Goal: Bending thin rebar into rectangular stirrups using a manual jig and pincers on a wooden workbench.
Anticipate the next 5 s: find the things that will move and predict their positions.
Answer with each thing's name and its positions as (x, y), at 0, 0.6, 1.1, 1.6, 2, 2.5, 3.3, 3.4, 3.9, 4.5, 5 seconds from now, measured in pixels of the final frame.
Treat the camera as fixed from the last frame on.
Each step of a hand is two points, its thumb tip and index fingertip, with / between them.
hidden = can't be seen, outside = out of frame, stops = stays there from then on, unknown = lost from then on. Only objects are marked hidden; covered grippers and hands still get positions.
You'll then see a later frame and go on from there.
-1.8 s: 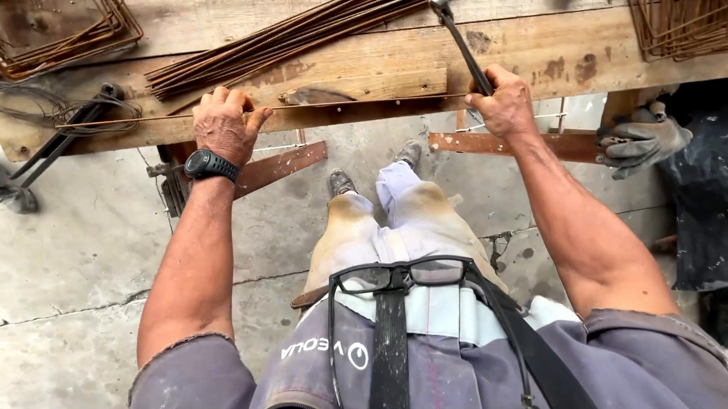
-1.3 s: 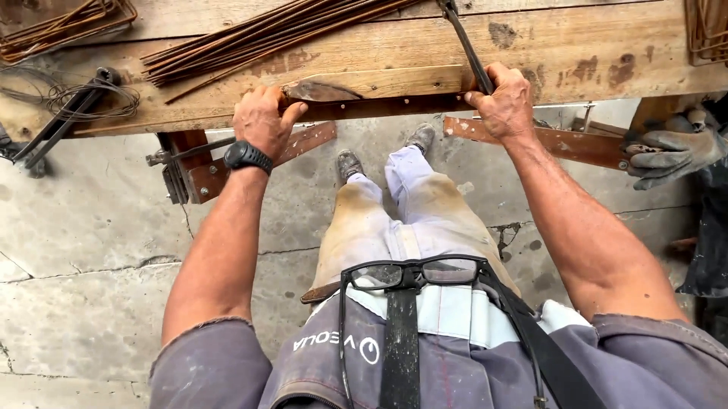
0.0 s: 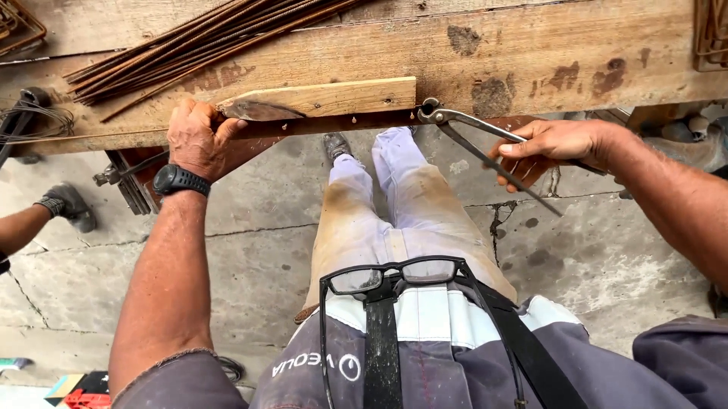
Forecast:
steel pincers: (483, 139) (463, 142) (391, 171) (397, 159) (501, 195) (353, 126) (491, 108) (496, 90) (497, 63) (497, 135) (487, 136)
thin rebar rod: (216, 127) (215, 121) (211, 126) (196, 133) (273, 114) (260, 161) (374, 137) (381, 126) (414, 104) (449, 101) (448, 105)
left hand: (243, 120)/(213, 123) (248, 120)/(214, 120) (254, 116)/(220, 116) (267, 144)/(247, 127) (296, 110)/(279, 104) (262, 181)/(266, 163) (250, 141)/(263, 146) (259, 129)/(270, 138) (289, 118)/(300, 132) (286, 119)/(299, 136) (284, 122)/(296, 139)
right hand: (501, 152)/(487, 167) (470, 198)/(483, 194) (356, 192)/(359, 191) (369, 197)/(376, 195) (494, 202)/(476, 190) (332, 173)/(329, 167) (499, 144)/(514, 152) (505, 127)/(522, 139) (505, 98)/(518, 99) (509, 154)/(497, 151) (493, 145)/(485, 155)

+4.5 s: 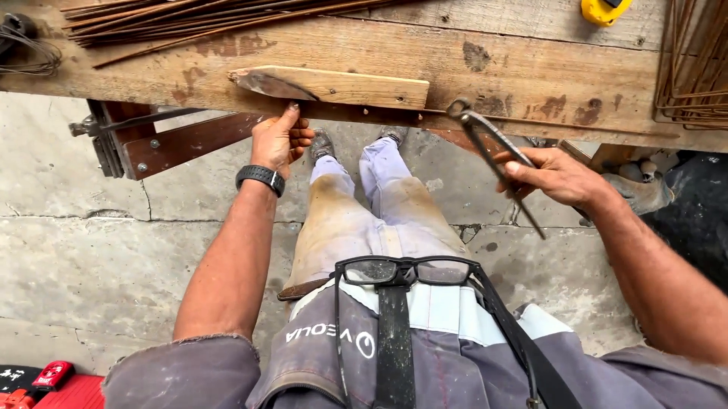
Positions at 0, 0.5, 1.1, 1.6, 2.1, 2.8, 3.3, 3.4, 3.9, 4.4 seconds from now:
steel pincers: (496, 150) (485, 151) (465, 157) (400, 175) (387, 168) (433, 190) (454, 185) (461, 183) (475, 186) (453, 99)
thin rebar rod: (455, 114) (453, 118) (426, 125) (422, 121) (422, 119) (423, 120) (425, 125) (426, 124) (433, 120) (359, 107)
left hand: (298, 104)/(305, 124) (295, 106)/(302, 126) (293, 108)/(301, 128) (298, 103)/(307, 125) (300, 102)/(308, 124) (299, 103)/(309, 123) (298, 108)/(309, 127) (301, 112)/(309, 127) (304, 123)/(306, 135) (334, 199)/(342, 195)
right hand: (506, 168)/(493, 165) (491, 159)/(481, 168) (473, 213)/(485, 207) (363, 211)/(369, 208) (340, 191)/(346, 188) (399, 218)/(389, 210) (413, 200)/(415, 205) (415, 202)/(419, 206) (441, 216)/(444, 218) (456, 149)/(467, 151)

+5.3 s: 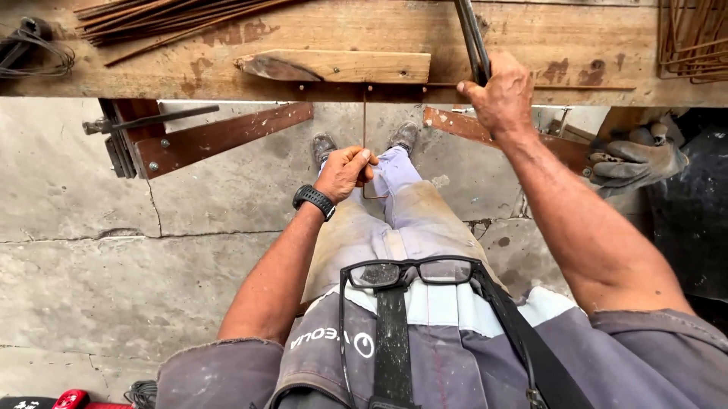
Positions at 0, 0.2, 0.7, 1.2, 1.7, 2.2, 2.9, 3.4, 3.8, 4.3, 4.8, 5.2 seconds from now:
steel pincers: (474, 43) (479, 45) (501, 123) (492, 123) (489, 120) (487, 122) (448, 152) (400, 148) (393, 145) (392, 148) (423, 167) (450, 159)
thin rebar rod: (381, 85) (383, 84) (391, 83) (391, 83) (391, 85) (392, 85) (396, 87) (404, 122) (399, 127) stops
left hand: (368, 151)/(376, 164) (367, 129)/(378, 142) (365, 87)/(380, 113) (365, 85)/(380, 112) (366, 84)/(380, 112) (367, 84)/(381, 112) (367, 85)/(381, 111) (370, 85)/(383, 112) (373, 88)/(383, 115) (372, 88)/(384, 119) (371, 88)/(383, 119) (373, 101)/(381, 114)
right hand: (464, 81)/(482, 82) (463, 81)/(486, 85) (520, 152)/(508, 147) (520, 140)/(495, 140) (523, 135)/(497, 139) (519, 132)/(505, 157) (446, 220)/(453, 214) (355, 201)/(358, 198) (341, 189)/(345, 188) (343, 189)/(345, 189) (390, 219)/(381, 203) (415, 193)/(417, 192)

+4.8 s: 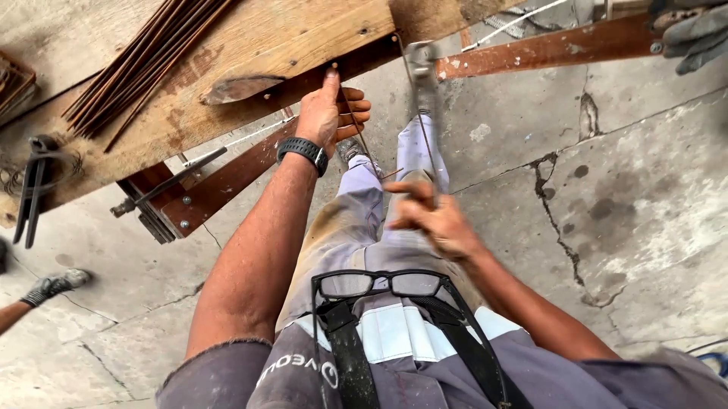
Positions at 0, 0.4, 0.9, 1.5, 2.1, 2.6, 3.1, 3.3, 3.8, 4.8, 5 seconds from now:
steel pincers: (423, 131) (455, 109) (503, 98) outside outside (494, 11) (484, 44) (485, 45) (468, 66) (381, 119) (380, 119)
thin rebar rod: (384, 102) (382, 102) (386, 112) (334, 112) (337, 103) (338, 100) (339, 100) (338, 103) (339, 100) (341, 93) (342, 94)
left hand: (331, 68)/(362, 96) (342, 82)/(359, 92) (350, 95)/(359, 94) (266, 115)/(286, 140) (264, 108)/(288, 136) (265, 102)/(303, 118) (265, 103)/(303, 118) (264, 103)/(302, 119) (265, 102)/(304, 118) (265, 98)/(310, 108) (265, 97)/(311, 109)
right hand: (406, 202)/(394, 186) (429, 162)/(432, 159) (439, 166)/(447, 161) (427, 67)/(438, 55) (415, 27)/(426, 12) (544, 42)/(520, 37) (543, 53)/(512, 74) (543, 44)/(515, 68) (515, 120)/(528, 120) (347, 175)/(345, 175) (347, 175)/(345, 174)

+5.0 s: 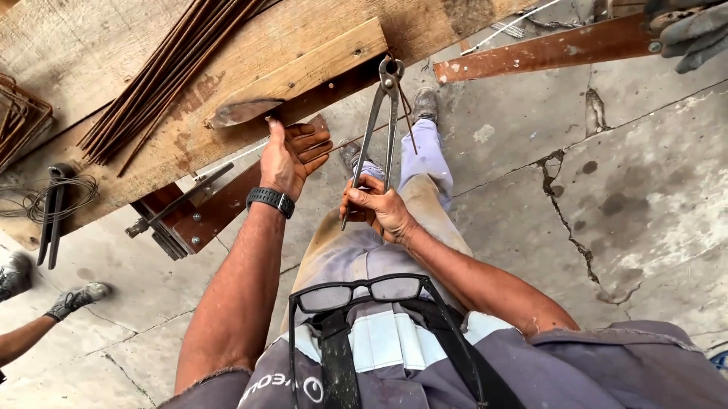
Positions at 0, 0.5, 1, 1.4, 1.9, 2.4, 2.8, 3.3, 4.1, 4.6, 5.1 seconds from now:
steel pincers: (379, 134) (378, 134) (381, 135) (430, 131) (504, 76) (447, 26) outside outside (472, 15) (479, 37) (473, 40)
thin rebar rod: (341, 111) (339, 111) (341, 113) (345, 108) (416, 53) (366, 88) (400, 111) (383, 108) (389, 109) (382, 117) (380, 120)
left hand: (268, 119)/(312, 127) (269, 119)/(315, 128) (268, 118)/(314, 128) (269, 120)/(312, 127) (339, 95)/(348, 97) (272, 171)/(271, 153) (340, 100)/(360, 104) (324, 80)/(344, 93) (325, 77)/(344, 84) (324, 79)/(342, 86) (324, 79)/(344, 93)
right hand: (349, 190)/(348, 189) (348, 194)/(348, 188) (352, 191)/(350, 185) (415, 197)/(405, 187) (483, 64)/(492, 70) unknown

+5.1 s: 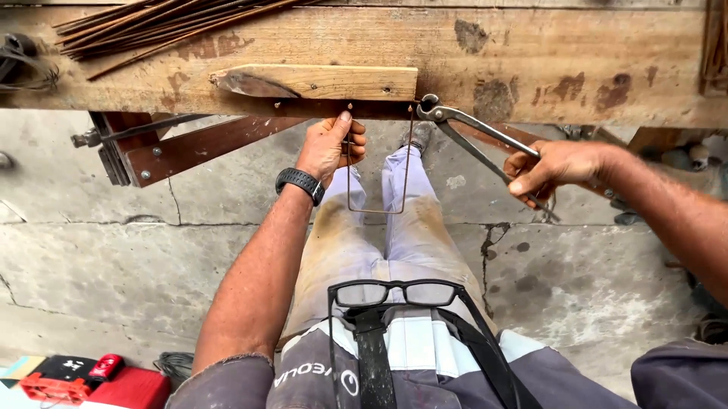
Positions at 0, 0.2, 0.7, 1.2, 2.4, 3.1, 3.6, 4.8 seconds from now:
steel pincers: (483, 145) (454, 164) (369, 158) (447, 206) (553, 309) (517, 260) (516, 252) (447, 245)
thin rebar rod: (379, 157) (382, 151) (379, 151) (389, 144) outside outside outside hidden
left hand: (348, 110)/(360, 129) (349, 107)/(363, 123) (350, 105)/(363, 125) (363, 202)/(363, 195) outside/(688, 73) (678, 42)/(668, 32) outside (180, 94)/(156, 88)
right hand: (508, 191)/(521, 190) (447, 227)/(455, 219) (316, 186)/(327, 179) (436, 236)/(435, 230) (533, 332)/(521, 323) (476, 326)/(477, 314) (492, 300)/(490, 289) (439, 279)/(438, 274)

